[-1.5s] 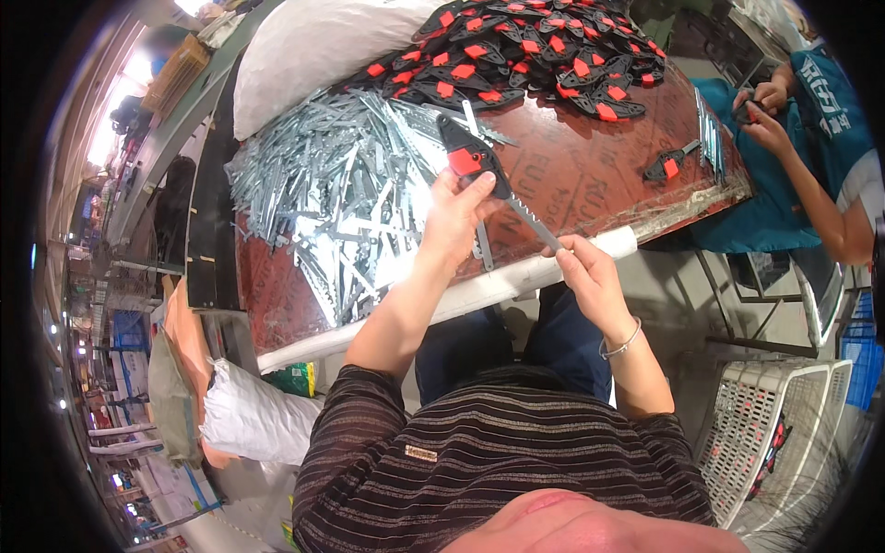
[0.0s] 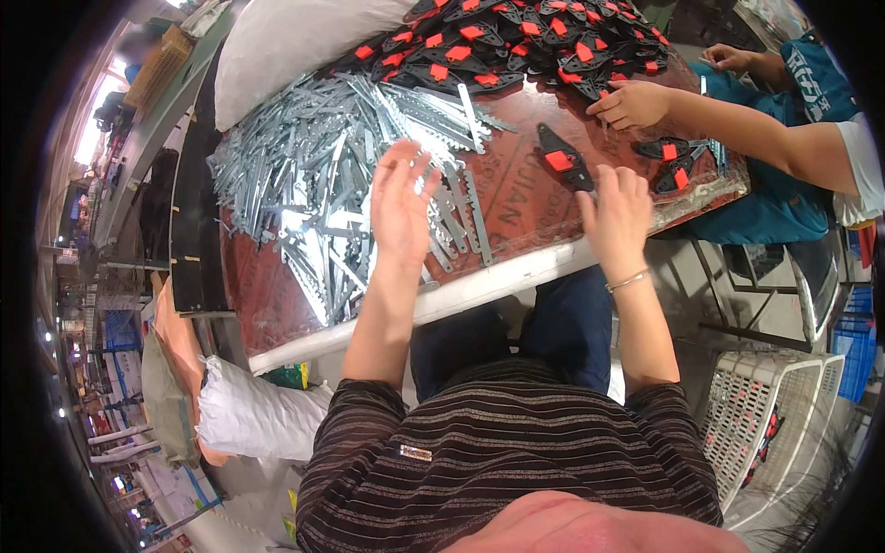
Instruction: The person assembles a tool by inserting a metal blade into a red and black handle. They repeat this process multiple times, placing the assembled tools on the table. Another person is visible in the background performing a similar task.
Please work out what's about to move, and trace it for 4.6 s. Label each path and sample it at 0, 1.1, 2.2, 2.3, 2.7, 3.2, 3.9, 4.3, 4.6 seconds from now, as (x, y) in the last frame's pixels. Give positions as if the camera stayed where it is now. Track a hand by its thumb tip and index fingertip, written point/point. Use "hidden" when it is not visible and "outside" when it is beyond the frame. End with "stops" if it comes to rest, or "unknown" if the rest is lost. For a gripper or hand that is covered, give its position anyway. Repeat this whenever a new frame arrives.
red and black handle: (564, 158) (583, 146) stops
red and black handle: hidden (446, 57) (439, 147) (440, 150) (479, 162) (497, 183) (546, 156) (532, 162) (532, 162)
notched metal blade: (478, 221) (539, 188) (514, 239) (516, 240) (527, 244) (541, 245) (543, 226) (543, 218) (543, 218)
red and black handle: hidden hidden hidden hidden hidden hidden hidden (451, 60) (491, 67)
notched metal blade: hidden hidden hidden hidden hidden hidden (475, 216) (452, 203) (482, 208)
left hand: (400, 161)/(406, 144) (458, 77)/(454, 67) (410, 136)/(460, 103) (413, 142)/(459, 109) (445, 155)/(505, 126) (459, 174)/(510, 148) (409, 118)/(409, 104) (466, 77)/(446, 64) (494, 69)/(470, 59)
right hand: (578, 193)/(595, 181) (569, 224)/(559, 218) (565, 268)/(541, 259) (569, 269)/(545, 260) (550, 264)/(522, 260) (555, 248)/(529, 253) (544, 197)/(552, 182) (463, 216)/(472, 206) (507, 227)/(509, 218)

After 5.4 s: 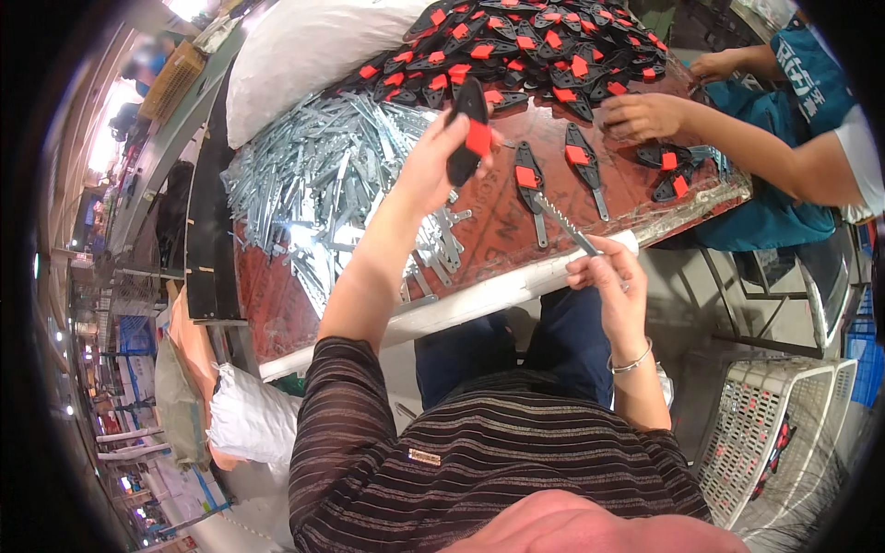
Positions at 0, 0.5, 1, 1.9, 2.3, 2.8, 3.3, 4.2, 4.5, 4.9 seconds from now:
red and black handle: (469, 131) (473, 208) (471, 186) (513, 181) (559, 160) (557, 168) stops
notched metal blade: (567, 225) (563, 229) (568, 237) (561, 222) (584, 199) (540, 215) stops
red and black handle: hidden hidden hidden (494, 98) (494, 98) (494, 98) (497, 72) (465, 128) (472, 177) (462, 204)
notched metal blade: hidden hidden hidden hidden hidden (451, 227) (488, 229) (551, 223) (576, 203) (562, 206)
left hand: (462, 115)/(486, 113) (475, 221)/(492, 205) (416, 189)/(449, 134) (454, 165)/(488, 142) (365, 166)/(358, 151) (471, 109)/(463, 90) (503, 78)/(498, 77) (426, 109)/(491, 107) (458, 145)/(504, 161) (454, 174)/(496, 198)
right hand: (597, 259)/(588, 237) (612, 263)/(599, 240) (612, 249)/(585, 240) (574, 217)/(566, 214) (573, 205)/(592, 188) (449, 258)/(468, 237) (527, 265)/(525, 255) (589, 268)/(573, 254) (621, 248)/(607, 228) (614, 243)/(600, 226)

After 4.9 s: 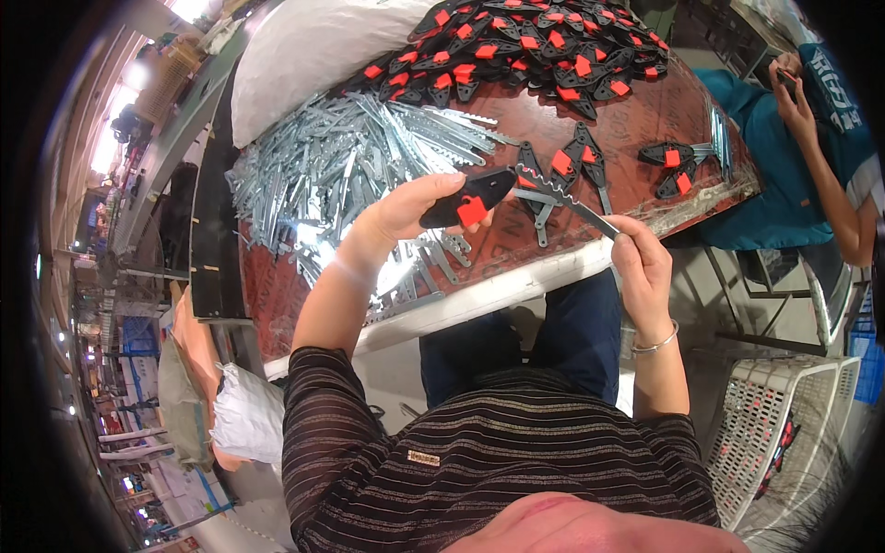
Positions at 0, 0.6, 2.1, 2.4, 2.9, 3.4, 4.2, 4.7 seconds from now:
red and black handle: (469, 200) (468, 209) (503, 198) (516, 192) (629, 125) stops
notched metal blade: (568, 202) (571, 213) (541, 257) (558, 239) (612, 151) stops
red and black handle: hidden hidden hidden hidden hidden (465, 77) (484, 134) (469, 161)
notched metal blade: (535, 196) hidden hidden hidden (509, 193) (514, 211) (552, 196) (552, 228)
left hand: (461, 170)/(502, 195) (465, 179)/(496, 210) (478, 190)/(503, 161) (473, 171)/(499, 154) (461, 142)/(459, 125) (480, 92)/(459, 87) (473, 167)/(481, 149) (485, 190)/(486, 158)
right hand: (619, 238)/(606, 221) (629, 247)/(614, 231) (554, 257)/(539, 257) (573, 235)/(561, 238) (540, 205)/(546, 185) (541, 238)/(547, 232) (574, 232)/(574, 231) (579, 265)/(578, 264)

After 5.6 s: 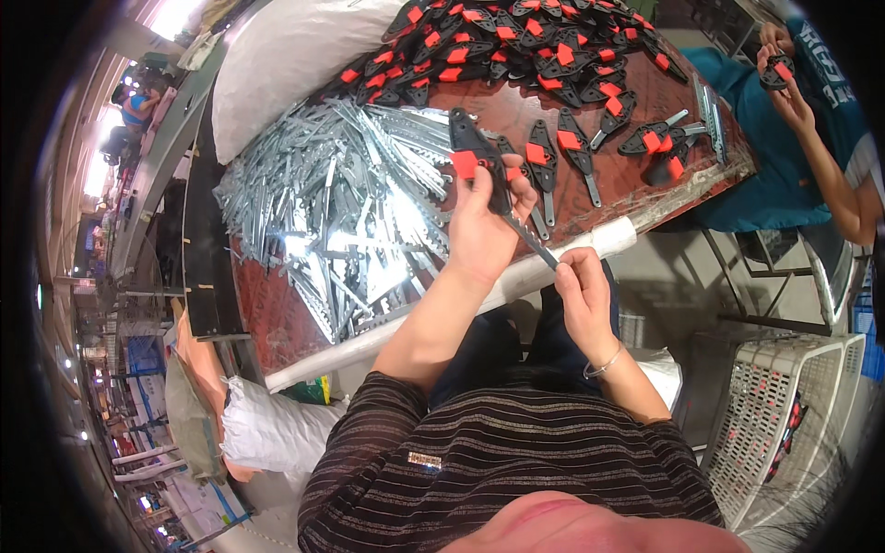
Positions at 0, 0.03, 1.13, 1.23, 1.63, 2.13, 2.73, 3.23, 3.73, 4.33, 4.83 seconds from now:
red and black handle: (574, 142) (574, 142) (574, 142) (574, 142) (574, 142) (574, 142) hidden hidden (564, 143) (553, 144) (542, 146)
red and black handle: (478, 162) (479, 160) (524, 141) (533, 153) (532, 166) (523, 170) (577, 142) (565, 130) (569, 120) (529, 132) (544, 121)
notched metal blade: (532, 242) (531, 242) (575, 228) (575, 231) (569, 224) (562, 224) (596, 186) hidden hidden hidden hidden
left hand: (473, 167)/(495, 159) (478, 169)/(499, 161) (504, 148)/(531, 120) (510, 152)/(536, 128) (516, 166)/(537, 142) (495, 154)/(528, 138) (504, 166)/(490, 145) stops
right hand: (562, 266)/(561, 265) (561, 266)/(559, 264) (596, 253)/(575, 243) (591, 245)/(573, 230) (573, 221)/(570, 195) (568, 226)/(573, 190) (596, 184)/(603, 158) (578, 174)/(597, 146) (569, 159)/(587, 127) (539, 171)/(542, 128) (550, 164)/(564, 123)

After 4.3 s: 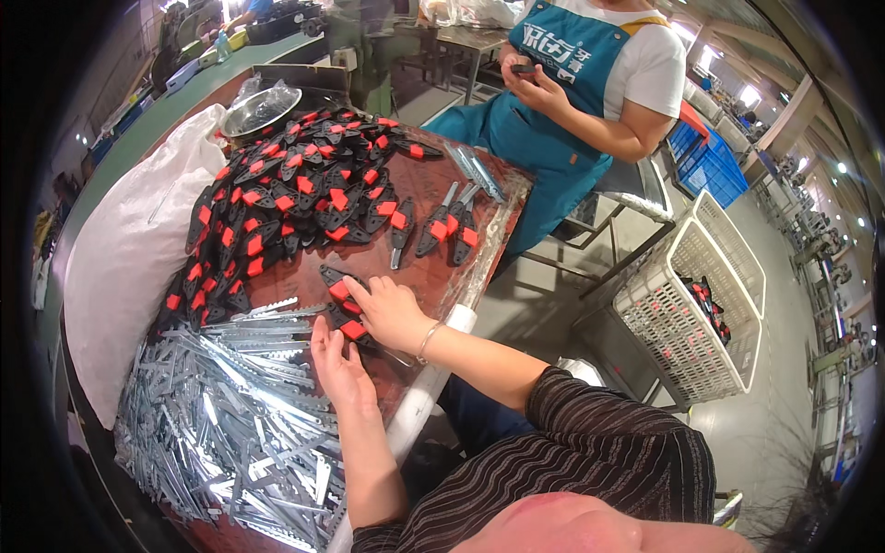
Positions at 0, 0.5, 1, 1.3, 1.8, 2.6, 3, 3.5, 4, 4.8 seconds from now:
red and black handle: (366, 288) (358, 296) (353, 300) (350, 302) (637, 287) hidden hidden hidden hidden hidden
red and black handle: (351, 329) (351, 329) (351, 336) (361, 318) (627, 288) hidden hidden hidden hidden hidden
red and black handle: (368, 308) (372, 311) (361, 310) (354, 309) (637, 292) hidden hidden hidden hidden hidden
red and black handle: (401, 223) (401, 223) (401, 223) (401, 223) (401, 223) (401, 223) (401, 223) (381, 219) (385, 222) (392, 228)
red and black handle: (342, 288) (349, 272) (333, 306) (345, 288) (635, 281) hidden hidden hidden hidden hidden
bunch of assembled red and black tools: (451, 231) (451, 231) (451, 231) (451, 231) (451, 231) (451, 231) (430, 226) (416, 216) (401, 216) (411, 218)
left hand: (334, 334)/(319, 318) (336, 329)/(321, 315) (334, 329)/(319, 314) (331, 327)/(321, 310) (326, 329)/(321, 314) (349, 328)/(346, 315) (359, 324)/(354, 311) (404, 228)/(379, 217) (396, 235)/(371, 229) (406, 225)/(402, 226)
right hand: (367, 315)/(350, 278) (373, 305)/(365, 265) (368, 340)/(348, 299) (380, 328)/(363, 284) (626, 294)/(636, 278) (486, 253)/(484, 240) (419, 220)/(451, 190) (421, 242)/(440, 208) (420, 236)/(428, 215) (416, 234)/(425, 218)

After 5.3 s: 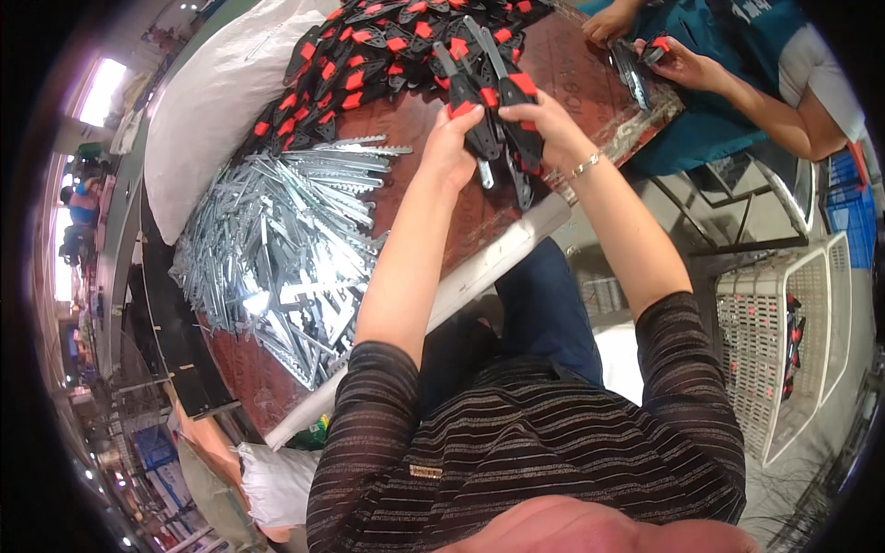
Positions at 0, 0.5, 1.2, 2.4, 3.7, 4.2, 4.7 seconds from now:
red and black handle: (472, 118) (422, 157) (438, 166) (822, 317) hidden hidden hidden
notched metal blade: (485, 173) (433, 226) (460, 239) hidden hidden hidden hidden
bunch of assembled red and black tools: (509, 108) (478, 147) (461, 175) (828, 324) hidden hidden hidden
notched metal blade: hidden hidden hidden hidden (354, 163) (410, 193) (423, 190)
left hand: (479, 107)/(476, 94) (439, 164)/(430, 143) (437, 157)/(426, 131) (462, 214)/(476, 189) (327, 303)/(327, 282) (362, 129)/(346, 105) (377, 102)/(357, 80)
right hand: (503, 112)/(498, 96) (473, 128)/(466, 122) (457, 155)/(452, 144) (830, 310)/(824, 320) (380, 178)/(376, 172) (445, 195)/(446, 188) (464, 195)/(461, 182)

